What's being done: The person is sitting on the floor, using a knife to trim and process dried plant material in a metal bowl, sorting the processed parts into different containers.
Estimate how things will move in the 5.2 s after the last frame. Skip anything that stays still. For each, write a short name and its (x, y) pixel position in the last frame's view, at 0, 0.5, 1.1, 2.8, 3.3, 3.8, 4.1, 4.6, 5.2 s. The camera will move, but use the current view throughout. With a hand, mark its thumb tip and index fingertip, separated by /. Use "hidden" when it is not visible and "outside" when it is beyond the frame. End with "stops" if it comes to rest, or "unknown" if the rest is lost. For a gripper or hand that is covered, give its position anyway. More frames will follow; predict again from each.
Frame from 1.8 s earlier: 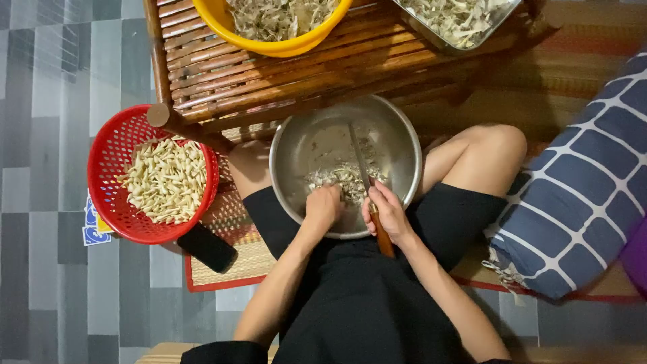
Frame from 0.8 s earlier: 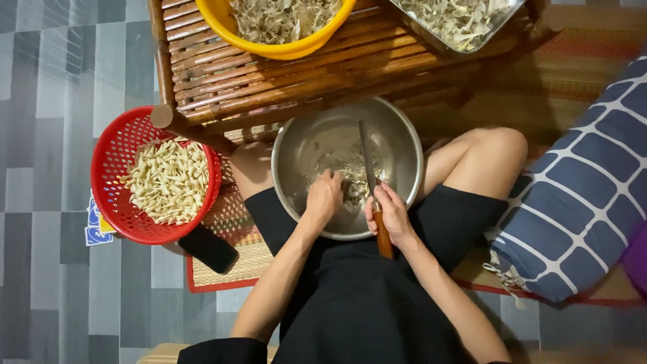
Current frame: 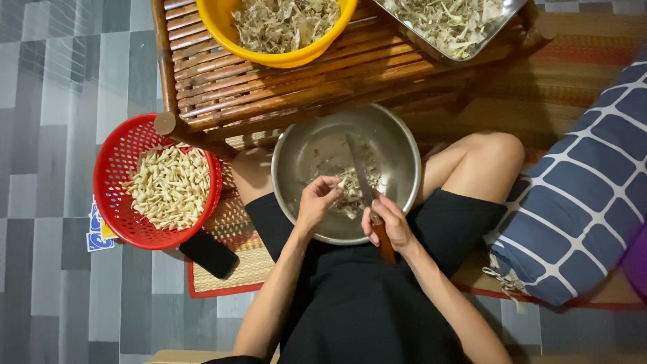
knife with wooden handle: (368, 198) (366, 199) (363, 199) hidden hidden (360, 181) (371, 195) (365, 203) (367, 204)
small garlic clove: (340, 186) (343, 192) (339, 192) hidden hidden hidden (345, 189) (351, 190) (353, 192)

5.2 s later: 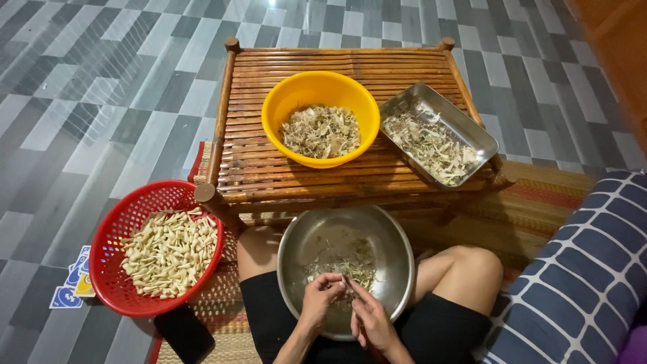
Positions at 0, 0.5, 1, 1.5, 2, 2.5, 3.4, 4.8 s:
right hand: (354, 301)/(349, 281) (357, 296)/(349, 286) (356, 296)/(349, 279) (355, 291)/(348, 276) stops

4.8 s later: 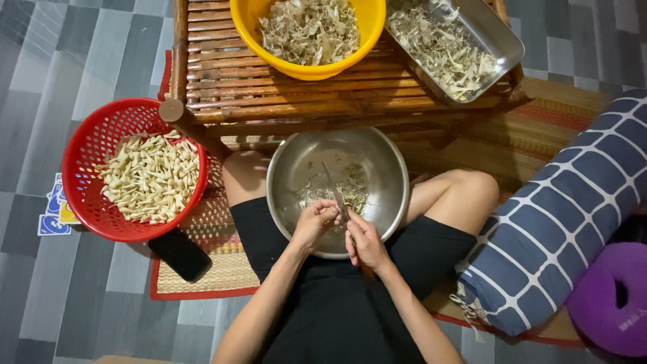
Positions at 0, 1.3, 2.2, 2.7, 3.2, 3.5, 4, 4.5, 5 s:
knife with wooden handle: (345, 218) (355, 216) (349, 230) (349, 229) (351, 230) (351, 231) (353, 232) (356, 227) (374, 237)
small garlic clove: (337, 208) (338, 209) (334, 209) (329, 211) (328, 213) (330, 214) (335, 220) (348, 225) (354, 241)
left hand: (337, 208)/(336, 203) (334, 207)/(334, 201) (336, 207)/(338, 204) (333, 210)/(333, 211) (334, 213)/(334, 214) (335, 214)/(335, 216) (340, 220)/(339, 223) (347, 227)/(346, 225) (353, 240)/(350, 238)
right hand: (350, 221)/(341, 204) (360, 217)/(351, 203) (347, 240)/(350, 207) (348, 239)/(350, 208) (351, 242)/(348, 210) (352, 242)/(349, 212) (353, 241)/(351, 219) (359, 239)/(360, 230) (370, 229)/(367, 227)

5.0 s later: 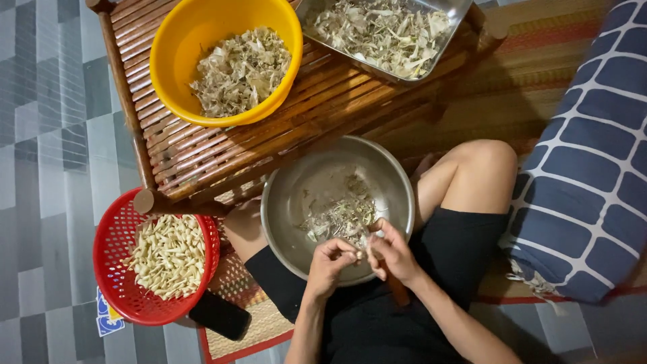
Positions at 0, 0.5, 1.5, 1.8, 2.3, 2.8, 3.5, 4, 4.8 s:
knife with wooden handle: (378, 243) (349, 250) (348, 252) (347, 251) (350, 250) (351, 248) (348, 250) (346, 248) (355, 239)
small garlic clove: (359, 254) (330, 236) (323, 242) (323, 241) (329, 238) (332, 237) (328, 240) (329, 240) (336, 235)
left hand: (358, 254)/(355, 252) (332, 237)/(329, 237) (332, 234)/(329, 238) (331, 236)/(330, 238) (334, 236)/(330, 236) (335, 238)/(331, 236) (335, 239)/(329, 242) (341, 238)/(334, 242) (332, 236)/(332, 228)
right hand: (370, 237)/(368, 235) (357, 258)/(344, 235) (352, 261)/(341, 231) (351, 260)/(341, 231) (355, 256)/(342, 228) (358, 255)/(343, 232) (353, 258)/(338, 234) (352, 255)/(343, 238) (362, 244)/(350, 223)

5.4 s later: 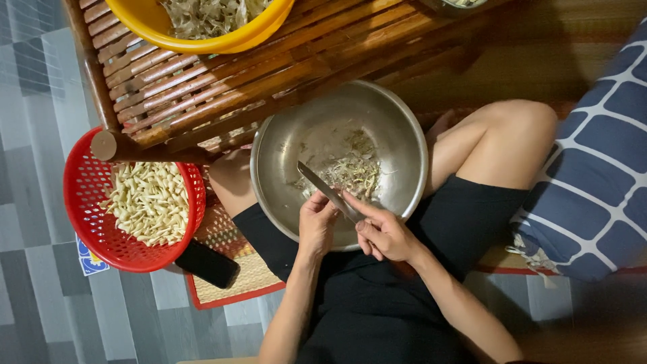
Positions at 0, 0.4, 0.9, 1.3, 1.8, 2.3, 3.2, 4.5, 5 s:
knife with wooden handle: (353, 214) (354, 212) (356, 209) (353, 216) (357, 208) (364, 207) (370, 210) (400, 195) (389, 202)
handful of dry garlic skins: (353, 176) (353, 176) (353, 176) (353, 176) (353, 176) (353, 176) (353, 176) (346, 169) (306, 156)
left hand: (341, 197)/(338, 192) (339, 198)/(338, 192) (337, 198)/(331, 194) (343, 204)/(335, 204) (341, 201)/(332, 203) (335, 198)/(327, 199) (345, 203)/(343, 199) (354, 187)/(362, 162) (307, 172)/(304, 172)
right hand: (358, 222)/(344, 194) (363, 218)/(347, 195) (366, 218)/(349, 191) (359, 221)/(344, 193) (365, 213)/(349, 190) (367, 211)/(352, 185) (372, 205)/(360, 184) (411, 187)/(399, 220) (400, 192)/(393, 226)

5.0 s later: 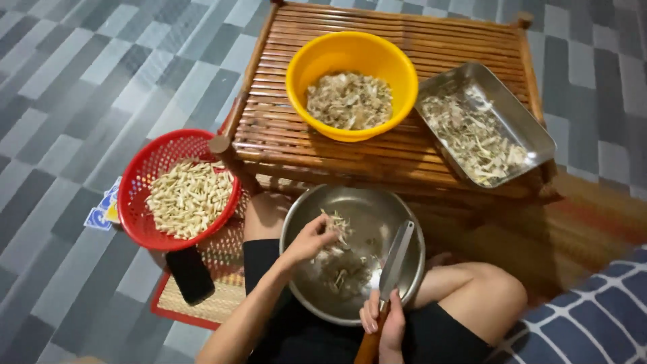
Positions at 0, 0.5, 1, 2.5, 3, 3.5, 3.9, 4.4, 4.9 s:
knife with wooden handle: (385, 294) (380, 295) (379, 293) (374, 282) (365, 283) (356, 284) (349, 284) (350, 287) (356, 285)
handful of dry garlic skins: (336, 229) (326, 235) (329, 242) (333, 247) stops
left hand: (336, 236)/(335, 235) (320, 241)/(326, 220) (314, 243)/(311, 235) (345, 272)/(346, 254) (345, 269)/(346, 269) (344, 271)/(343, 269) (335, 260)/(339, 258) (334, 259)/(340, 253) (329, 257)/(333, 252)
right hand: (397, 291)/(380, 316) (392, 289)/(375, 316) (389, 287)/(373, 314) (362, 281)/(372, 269) unknown

